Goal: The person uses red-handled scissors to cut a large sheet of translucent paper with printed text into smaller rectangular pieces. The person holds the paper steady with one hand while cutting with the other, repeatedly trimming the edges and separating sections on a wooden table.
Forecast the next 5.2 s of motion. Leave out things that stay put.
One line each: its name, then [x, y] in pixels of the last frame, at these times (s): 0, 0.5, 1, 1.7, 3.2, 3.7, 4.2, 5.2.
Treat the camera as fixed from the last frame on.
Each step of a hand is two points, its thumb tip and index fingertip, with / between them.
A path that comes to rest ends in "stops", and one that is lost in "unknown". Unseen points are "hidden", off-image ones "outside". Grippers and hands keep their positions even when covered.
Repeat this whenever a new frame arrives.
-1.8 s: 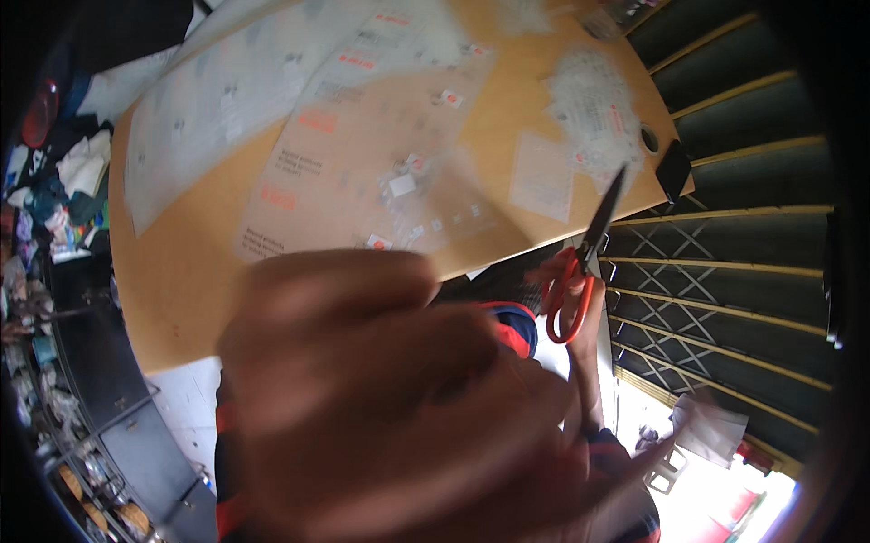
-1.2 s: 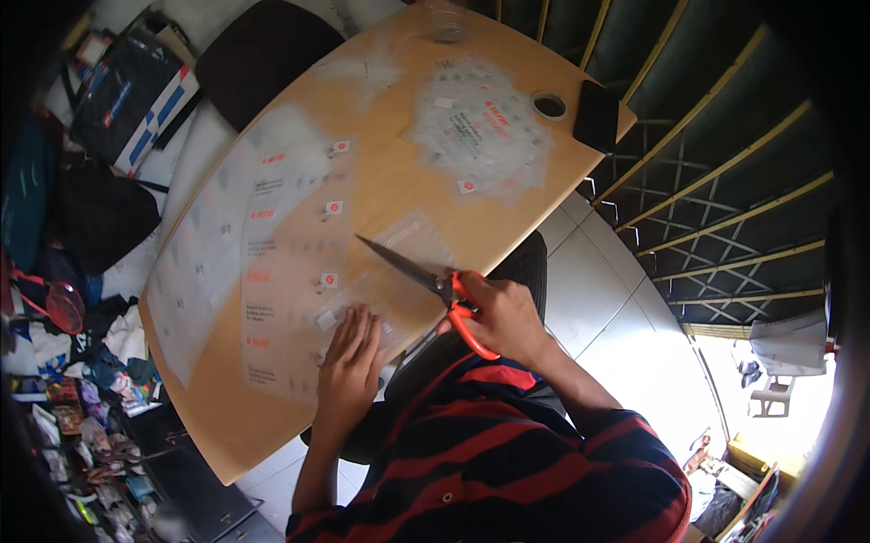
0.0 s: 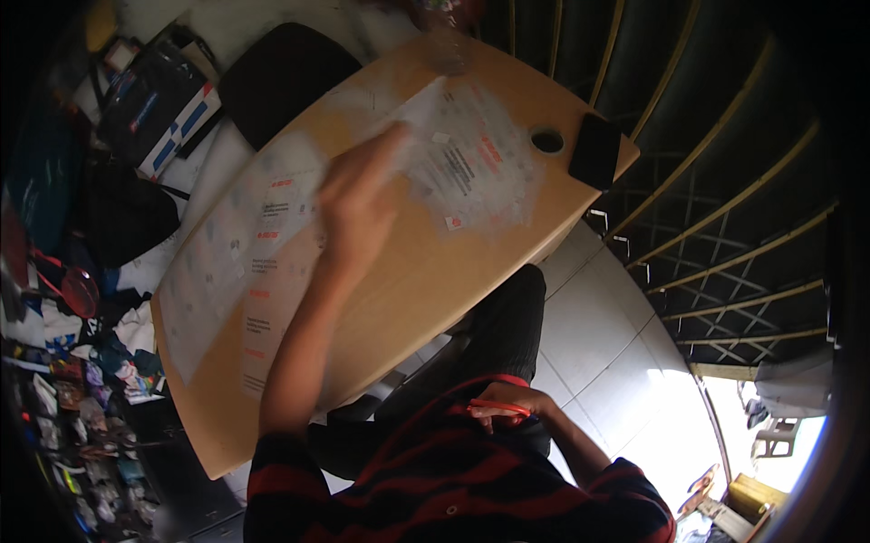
red-handled scissors: [498, 409] [494, 406] [508, 408] [425, 391] [407, 373] [399, 372] [395, 370] [380, 353]
large translucent printed sheet: [275, 285] [275, 285] [279, 325] [292, 313] [288, 328] [288, 331] [285, 331] [278, 335]
left hand: [391, 170]/[396, 136] [388, 246]/[370, 205] [302, 386]/[274, 367] [332, 349]/[302, 310] [331, 409]/[329, 393] stops
right hand: [472, 409]/[488, 423] [480, 408]/[493, 418] [504, 424]/[494, 420] [418, 406]/[464, 419] [395, 390]/[453, 397] [382, 388]/[451, 398] [374, 379]/[441, 393] [357, 360]/[430, 377]

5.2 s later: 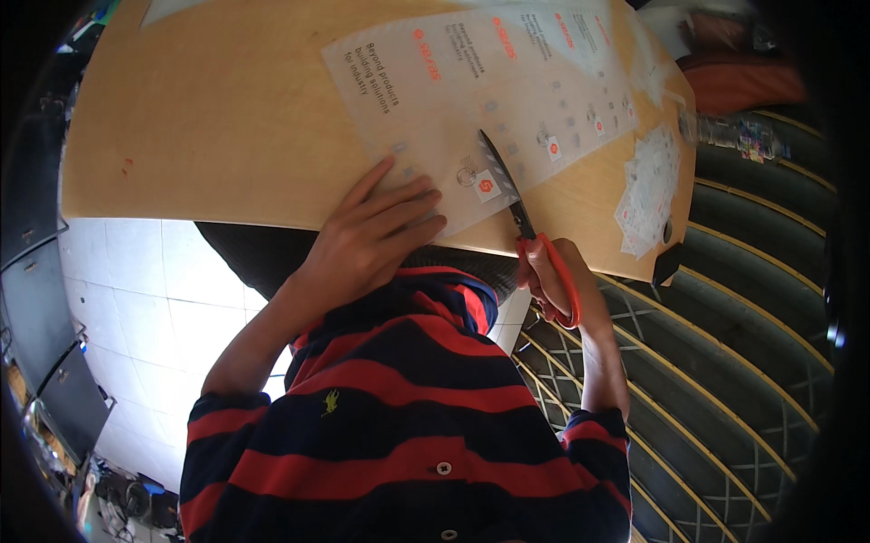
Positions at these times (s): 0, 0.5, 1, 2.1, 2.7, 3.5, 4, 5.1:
red-handled scissors: [527, 236] [533, 231] [528, 220] [532, 216] [525, 209] [509, 189] [501, 180] [514, 168]
large translucent printed sheet: [487, 109] [489, 117] [493, 124] [503, 134] [500, 132] [495, 128] [493, 126] [555, 116]
left hand: [411, 237]/[435, 222] [414, 235]/[435, 222] [416, 245]/[437, 233] [416, 254]/[434, 244] [418, 269]/[435, 254] unknown
right hand: [533, 235]/[529, 289] [568, 238]/[529, 292] [543, 216]/[526, 275] [547, 209]/[523, 270] [546, 200]/[518, 262] [523, 181]/[524, 242] [511, 162]/[530, 236] [550, 164]/[506, 234]

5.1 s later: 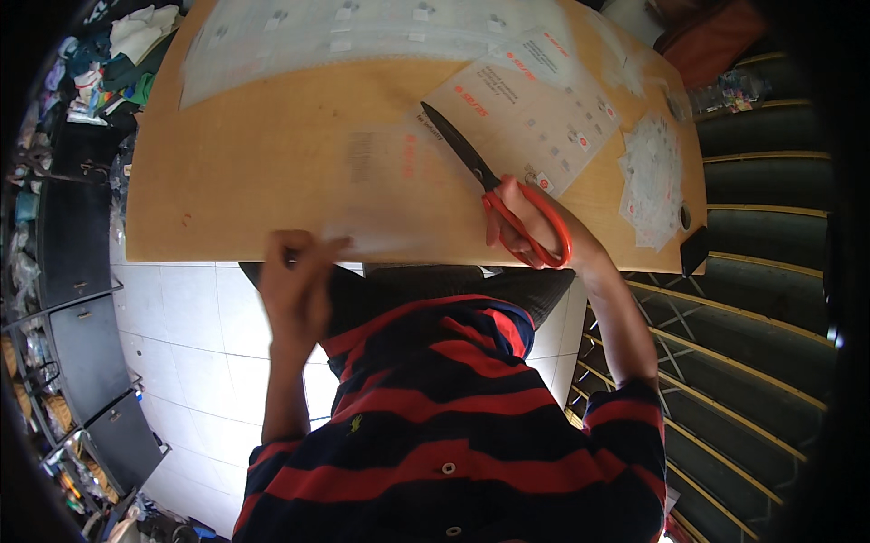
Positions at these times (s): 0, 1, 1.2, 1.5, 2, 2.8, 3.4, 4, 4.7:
red-handled scissors: [492, 185] [527, 319] [511, 312] [503, 309] [518, 303] [522, 286] [515, 283] [517, 285] [518, 289]
translucent paper piece with stamp: [387, 190] [440, 166] [428, 212] [431, 218] [452, 160] [483, 190] [482, 196] [489, 198] [470, 223]
left hand: [321, 261]/[336, 248] [369, 171]/[384, 183] [338, 168]/[353, 182] [378, 142]/[377, 168] [454, 130]/[450, 131] [493, 150]/[482, 156] [495, 157]/[484, 160] [508, 160]/[493, 167] [511, 177]/[496, 175]
right hand: [512, 171]/[506, 246] [556, 343]/[504, 349] [538, 338]/[497, 347] [525, 328]/[489, 339] [537, 339]/[497, 324] [517, 317]/[506, 313] [503, 305]/[506, 314] [516, 317]/[503, 316] [505, 302]/[502, 318]

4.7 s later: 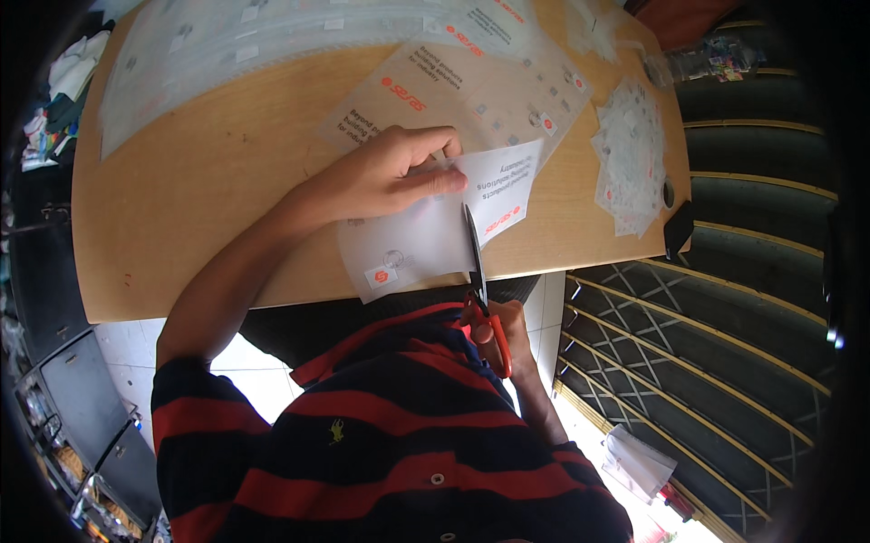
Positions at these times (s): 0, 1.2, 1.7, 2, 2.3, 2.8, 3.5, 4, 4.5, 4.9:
red-handled scissors: [483, 299] [483, 290] [479, 291] [471, 289] [477, 302] [562, 279] [649, 195] [608, 280] [466, 330] [489, 333]
translucent paper piece with stamp: [421, 231] [416, 251] [409, 266] [394, 264] [396, 255] [469, 281] [612, 162] hidden hidden hidden
small translucent paper piece with text and red logo: hidden hidden [509, 230] [505, 218] [505, 218] [505, 218] [490, 211] [624, 135] [622, 140] [621, 143]
left hand: [461, 183]/[442, 180] [454, 196]/[438, 200] [457, 215]/[445, 217] [445, 215]/[433, 214] [450, 191]/[431, 199] [512, 238]/[503, 231] [472, 234]/[502, 220] [616, 174]/[626, 159] [685, 452]/[666, 430] [569, 445]/[577, 490]
right hand: [468, 318]/[468, 328] [478, 327]/[465, 318] [476, 323]/[455, 314] [450, 314]/[459, 323] [449, 336]/[463, 326] [529, 301]/[527, 307] [634, 197]/[627, 209] [594, 282]/[584, 283] [456, 366]/[452, 341] [472, 361]/[469, 341]

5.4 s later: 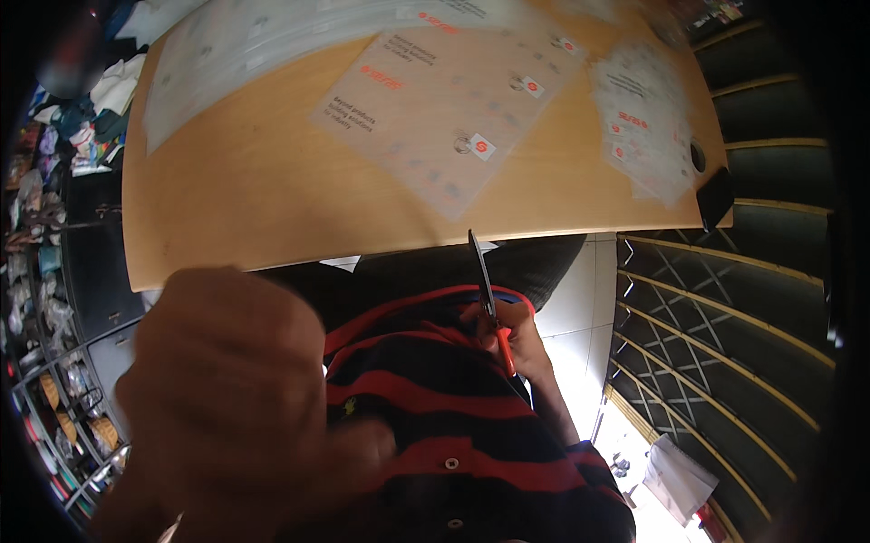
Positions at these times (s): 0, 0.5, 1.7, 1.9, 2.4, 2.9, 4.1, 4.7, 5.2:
red-handled scissors: [492, 312] [517, 296] [510, 305] [515, 313] [509, 285] [504, 286] [484, 265] [476, 245] [468, 235]
large translucent printed sheet: [446, 103] [453, 91] [424, 120] [423, 121] [429, 129] [429, 130] [433, 133] [435, 140] [433, 142]
left hand: [375, 386]/[360, 391] [412, 175]/[438, 128] [397, 221]/[413, 205] [401, 225]/[416, 208] [407, 242]/[423, 221] [408, 241]/[422, 218] [410, 241]/[426, 222] [414, 260]/[428, 235] [416, 261]/[427, 235]
right hand: [471, 341]/[470, 323] [522, 329]/[492, 315] [519, 335]/[506, 348] [532, 340]/[514, 360] [516, 307]/[508, 335] [508, 309]/[504, 337] [478, 276]/[486, 319] [472, 252]/[483, 310] [462, 230]/[478, 304]

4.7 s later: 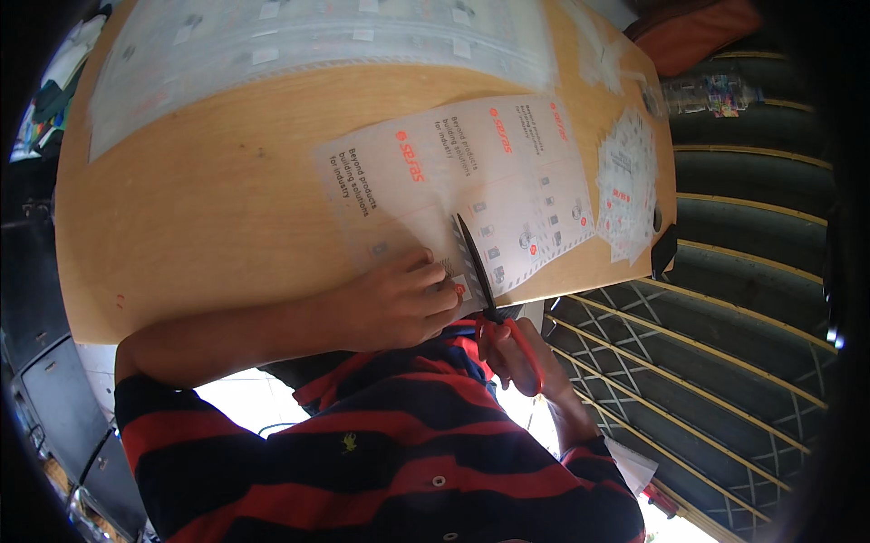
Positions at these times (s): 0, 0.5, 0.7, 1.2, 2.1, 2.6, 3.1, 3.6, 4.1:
red-handled scissors: [493, 310] [494, 305] [496, 301] [493, 290] [489, 268] [480, 243] [473, 165] [549, 271] [489, 337]
large translucent printed sheet: [459, 197] [455, 197] [457, 197] [455, 197] [453, 197] [455, 197] [539, 154] stops
rectangular translucent printed paper strip: hidden hidden hidden hidden hidden hidden [407, 216] [468, 177] [464, 266]
left hand: [437, 324]/[456, 303] [438, 325]/[455, 303] [434, 325]/[460, 300] [438, 325]/[458, 302] [438, 328]/[450, 309] [440, 327]/[444, 312] [433, 340]/[449, 324] [394, 236]/[420, 245] [348, 279]/[404, 271]
right hand: [504, 325]/[490, 363] [507, 310]/[489, 360] [506, 302]/[494, 355] [503, 293]/[497, 347] [498, 269]/[501, 327] [492, 236]/[497, 301] [488, 146]/[480, 229] [582, 288]/[517, 327] [513, 360]/[463, 376]

